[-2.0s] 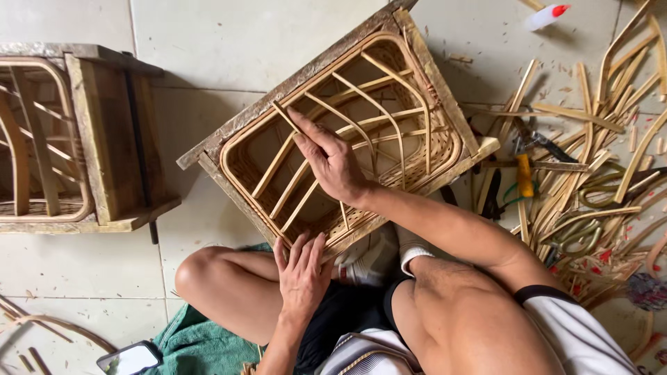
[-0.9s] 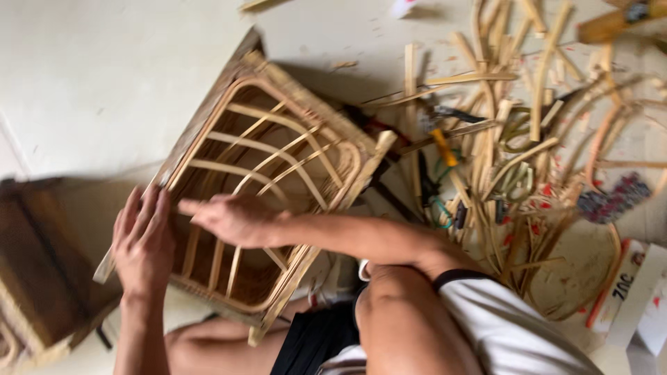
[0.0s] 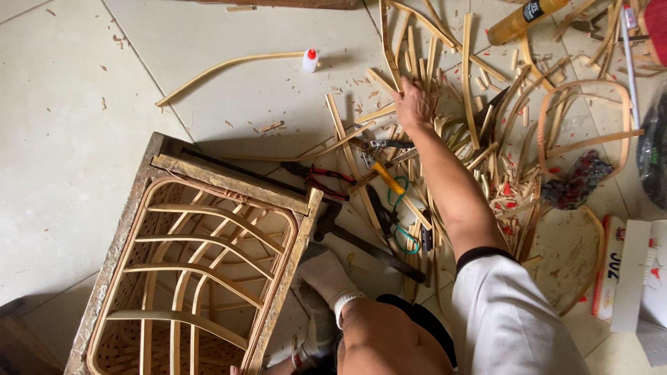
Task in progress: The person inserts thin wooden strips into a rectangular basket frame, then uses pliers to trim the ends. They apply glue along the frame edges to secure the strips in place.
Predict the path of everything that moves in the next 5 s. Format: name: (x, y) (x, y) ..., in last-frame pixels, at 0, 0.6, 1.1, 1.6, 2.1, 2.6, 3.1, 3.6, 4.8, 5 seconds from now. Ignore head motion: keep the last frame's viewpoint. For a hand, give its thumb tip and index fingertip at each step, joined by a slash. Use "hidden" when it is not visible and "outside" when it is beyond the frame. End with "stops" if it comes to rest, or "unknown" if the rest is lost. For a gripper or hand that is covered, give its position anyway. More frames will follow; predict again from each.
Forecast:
woven basket in wooden mold frame: (198, 276) (204, 259) (185, 265) (194, 260) (202, 251) (207, 247) (192, 280) (199, 257) (199, 259) (203, 253)
wide curved bamboo strip: (390, 54) (392, 123) (189, 346) (203, 343) (208, 336) (228, 310) (169, 319) stops
hammer: (360, 245) (360, 245) (360, 245) (360, 245) (360, 245) (360, 245) (360, 245) (353, 223) (344, 223) (324, 240)
left hand: (201, 342)/(182, 334) (263, 359)/(238, 356) (231, 373)/outside outside (100, 325)/(74, 322) (109, 326)/(101, 303) (147, 370)/(111, 373) (267, 359)/(251, 343) (228, 373)/(189, 368) (229, 366)/(195, 362)
right hand: (391, 84)/(403, 64) (411, 63)/(387, 54) (89, 349)/(59, 336) (116, 333)/(91, 315) (129, 322)/(99, 307) (148, 299)/(132, 286) (280, 222)/(269, 220) (356, 233)/(358, 214) (373, 232)/(365, 219) (355, 243)/(342, 228)

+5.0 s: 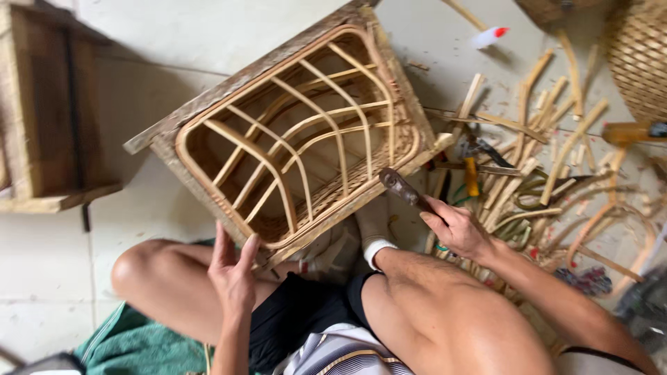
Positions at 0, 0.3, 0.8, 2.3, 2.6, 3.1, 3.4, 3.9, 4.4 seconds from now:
woven basket in wooden mold frame: (294, 135) (302, 132) (308, 128) (287, 147) (291, 144) (290, 141) (289, 141) (296, 140) (290, 114)
hammer: (410, 195) (330, 243) (222, 199) (302, 53) (393, 7) (400, 37) (410, 59) (410, 208) (455, 158)
left hand: (254, 241)/(223, 219) (221, 234)/(228, 216) (209, 236)/(226, 213) (187, 78)/(184, 96) (172, 85)/(168, 79) (291, 251)/(295, 231) (286, 252)/(292, 232) (285, 254)/(297, 235) (252, 210)/(229, 194)
right hand: (426, 215)/(424, 196) (358, 247)/(341, 226) (261, 213)/(237, 184) (331, 87)/(321, 61) (398, 43)/(389, 32) (396, 56)/(386, 61) (408, 87)/(397, 81) (418, 229)/(418, 210) (442, 179)/(449, 181)

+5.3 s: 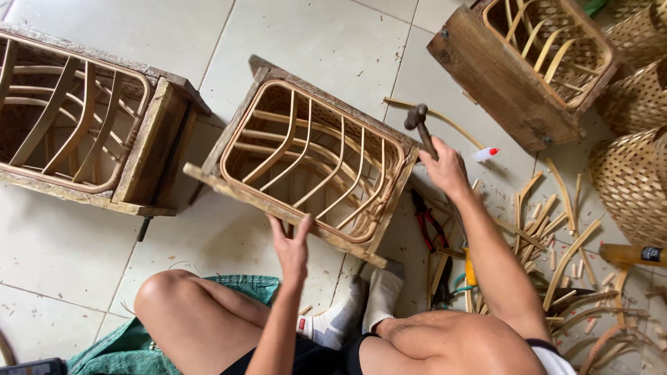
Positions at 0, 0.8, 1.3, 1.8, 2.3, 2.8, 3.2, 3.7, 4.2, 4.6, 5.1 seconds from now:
woven basket in wooden mold frame: (311, 161) (340, 173) (341, 169) (342, 167) (340, 173) (333, 175) (329, 174) (327, 178) (331, 179) (330, 176) (323, 179)
hammer: (423, 131) (436, 248) (325, 140) (288, 143) (337, 288) (396, 281) (418, 296) (418, 323) (409, 305) stops
red-handled pliers: (426, 221) (426, 221) (426, 221) (426, 221) (426, 221) (426, 221) (426, 221) (426, 221) (426, 221) (442, 216) (427, 221)
left hand: (308, 217)/(272, 205) (289, 232)/(279, 212) (296, 250)/(284, 232) (298, 252)/(285, 233) (259, 259)/(263, 241) (311, 283)/(314, 265) (314, 289)/(308, 265) (314, 286)/(307, 267) (317, 283)/(312, 260) (301, 277)/(307, 262) (350, 275)/(347, 269)
right hand: (421, 152)/(428, 153) (424, 262)/(424, 255) (337, 161)/(331, 136) (309, 163)/(305, 140) (364, 301)/(350, 276) (404, 309)/(402, 280) (419, 325)/(416, 305) outside/(395, 367) (430, 253)/(435, 235) (439, 240)/(444, 237) (464, 264)/(434, 240)

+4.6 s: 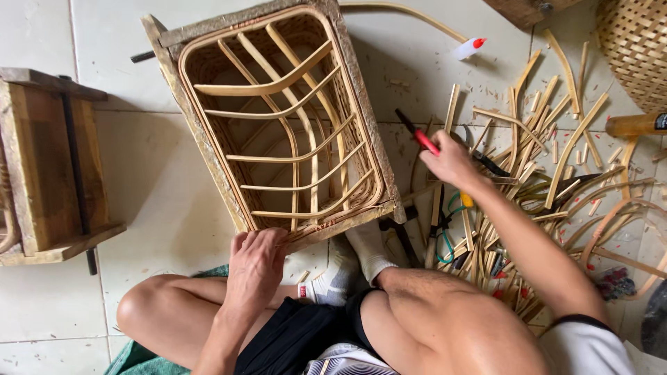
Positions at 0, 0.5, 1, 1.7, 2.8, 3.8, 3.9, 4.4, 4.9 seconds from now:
woven basket in wooden mold frame: (279, 123) (274, 128) (269, 135) (278, 137) (283, 130) (279, 122) (275, 119) (269, 131) (275, 125)
red-handled pliers: (422, 139) (396, 177) (371, 169) (363, 177) (327, 194) (223, 233) (220, 237) (279, 254) (430, 233)
left hand: (280, 249)/(281, 231) (334, 230)/(330, 223) (337, 231)/(343, 233) (296, 263)/(292, 246) (296, 241)/(303, 234) (300, 233)/(310, 227) (301, 231)/(309, 226) (285, 244)/(287, 228) (294, 264)/(292, 246)
right hand: (426, 158)/(431, 152) (455, 191)/(418, 172) (410, 186)/(412, 174) (429, 201)/(406, 181) (399, 197)/(396, 179) (323, 208)/(326, 175) (330, 208)/(333, 180) (374, 210)/(363, 183) (429, 250)/(441, 244)

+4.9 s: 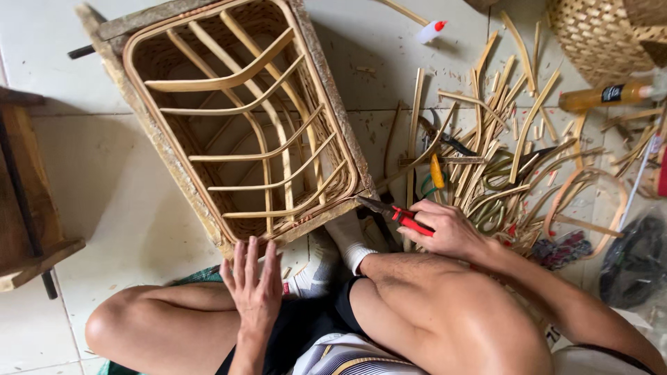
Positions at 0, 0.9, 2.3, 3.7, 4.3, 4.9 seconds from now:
woven basket in wooden mold frame: (240, 120) (248, 122) (246, 120) (262, 125) (260, 123) (261, 132)
red-handled pliers: (404, 218) (386, 198) (368, 123) (351, 113) stops
small glue bottle with red tip: (430, 31) (430, 31) (430, 31) (206, 9) (199, 8) (222, 6)
left hand: (274, 260)/(270, 243) (257, 251)/(264, 227) (224, 236)/(223, 225) (241, 230)/(222, 210) (241, 230)/(221, 209) (241, 233)/(224, 214)
right hand: (405, 233)/(415, 227) (386, 210)/(398, 211) (371, 129)/(373, 117) (226, 25)/outside (223, 20)/outside (238, 18)/outside

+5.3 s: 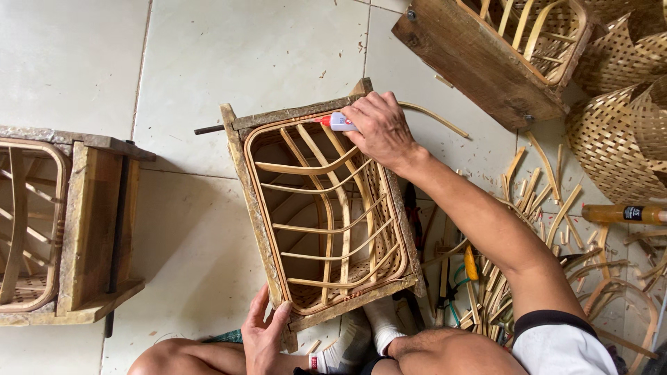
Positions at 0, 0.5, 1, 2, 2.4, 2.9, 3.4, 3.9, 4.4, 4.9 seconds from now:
woven basket in wooden mold frame: (323, 214) (320, 214) (317, 214) (307, 215) (308, 215) (311, 215) (310, 212) (311, 209) stops
small glue bottle with red tip: (338, 122) (363, 117) (372, 115) (389, 170) (388, 164) (396, 179) (396, 190) (404, 219) (408, 238) (416, 266)
left hand: (286, 305)/(271, 283) (284, 310)/(267, 287) (281, 310)/(264, 288) (275, 316)/(258, 293) (278, 315)/(260, 293) (280, 315)/(262, 290) (280, 314)/(261, 292) (280, 312)/(263, 288) stops
right hand: (345, 127)/(344, 112) (367, 126)/(369, 106) (377, 120)/(377, 105) (392, 169)/(387, 178) (392, 164)/(388, 172) (402, 180)/(396, 187) (399, 188)/(394, 197) (408, 217)/(403, 227) (412, 239)/(407, 246) (419, 265)/(415, 273)

